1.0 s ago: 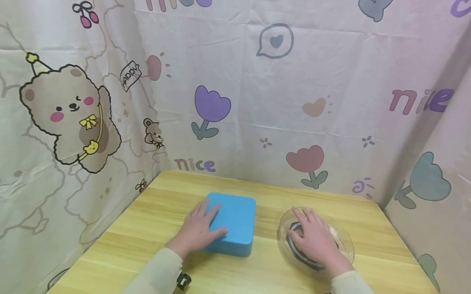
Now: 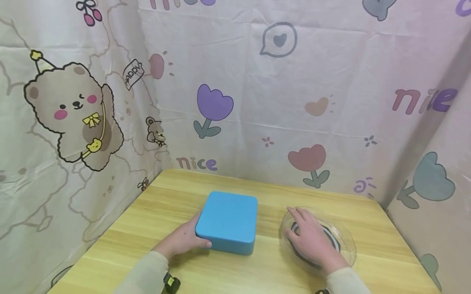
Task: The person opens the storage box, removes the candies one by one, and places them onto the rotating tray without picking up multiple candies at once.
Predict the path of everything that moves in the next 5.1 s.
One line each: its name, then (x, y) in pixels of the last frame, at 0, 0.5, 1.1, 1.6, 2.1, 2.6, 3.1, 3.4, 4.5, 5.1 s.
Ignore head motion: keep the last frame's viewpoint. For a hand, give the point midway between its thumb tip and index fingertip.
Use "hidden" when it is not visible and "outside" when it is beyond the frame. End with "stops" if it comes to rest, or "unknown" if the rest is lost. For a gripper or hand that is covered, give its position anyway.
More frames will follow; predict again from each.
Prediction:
right hand: (283, 219) (256, 213) (224, 205) (218, 200) (220, 200) (220, 198) (219, 198) (219, 197) (230, 197) (247, 199)

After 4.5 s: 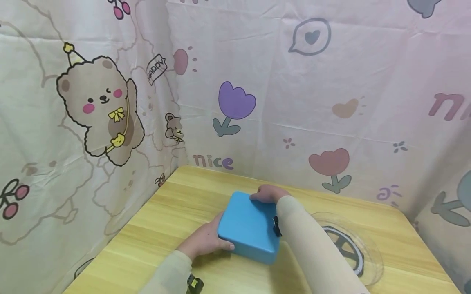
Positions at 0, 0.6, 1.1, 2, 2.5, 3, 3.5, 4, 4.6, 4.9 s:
blue box lid: (252, 221) (252, 220) (253, 218) (255, 220) (256, 221) (256, 217) (240, 210) (214, 206) (195, 207) (190, 210)
blue storage box: (250, 240) (252, 240) (256, 238) (264, 243) (262, 237) stops
left hand: (226, 229) (227, 228) (230, 228) (232, 212) (235, 213) (234, 211) (221, 203) (196, 195) (180, 199) (178, 203)
right hand: (249, 199) (266, 201) (269, 202) (275, 220) (276, 222) (275, 216) (256, 214) (225, 213) (196, 216) (189, 222)

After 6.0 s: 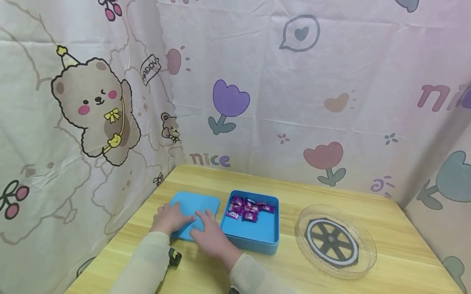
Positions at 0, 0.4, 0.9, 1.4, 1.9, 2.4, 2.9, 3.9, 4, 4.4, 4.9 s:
purple wrapped candy: (250, 216) (250, 216) (250, 216) (250, 216) (250, 216) (250, 216) (249, 216) (249, 221) (250, 216) (254, 209) (289, 203)
left hand: (180, 212) (189, 206) (215, 204) (226, 208) (222, 210) (223, 212) (222, 210) stops
right hand: (187, 222) (207, 205) (244, 201) (265, 204) (259, 205) (245, 212) (245, 218) (247, 223) (247, 222) (247, 214) (285, 209)

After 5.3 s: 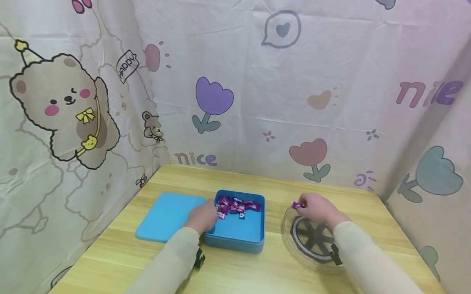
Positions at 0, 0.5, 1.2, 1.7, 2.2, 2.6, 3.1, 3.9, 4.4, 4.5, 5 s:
purple wrapped candy: (297, 206) (304, 211) (302, 211) (302, 213) stops
purple wrapped candy: hidden hidden hidden hidden hidden hidden hidden hidden (239, 203) (243, 200) (279, 194)
right hand: (296, 212) (305, 217) (300, 217) (289, 206) (255, 206) (241, 210) (235, 212) (236, 218) (237, 210) (240, 208) (277, 202)

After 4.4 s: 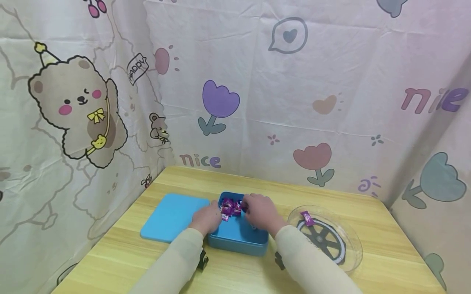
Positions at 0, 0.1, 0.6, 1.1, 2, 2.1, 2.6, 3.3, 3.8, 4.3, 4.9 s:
purple wrapped candy: (244, 205) (248, 202) (284, 197) (316, 208) (319, 217) (319, 216) (318, 217) (321, 218) stops
right hand: (241, 212) (244, 210) (281, 204) (316, 216) (319, 221) (320, 221) (317, 215) (277, 208) (253, 213) (245, 221) (243, 224)

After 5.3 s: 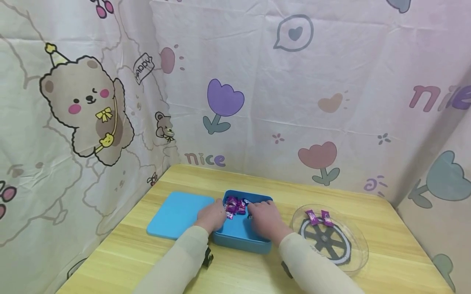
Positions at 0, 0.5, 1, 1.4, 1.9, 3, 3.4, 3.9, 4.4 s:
blue and white wrapped candy: hidden (272, 199) (297, 203) (301, 212) (299, 216) hidden hidden (301, 220) (301, 220)
right hand: (246, 219) (270, 204) (299, 210) (303, 217) (301, 218) (272, 204) (254, 211) stops

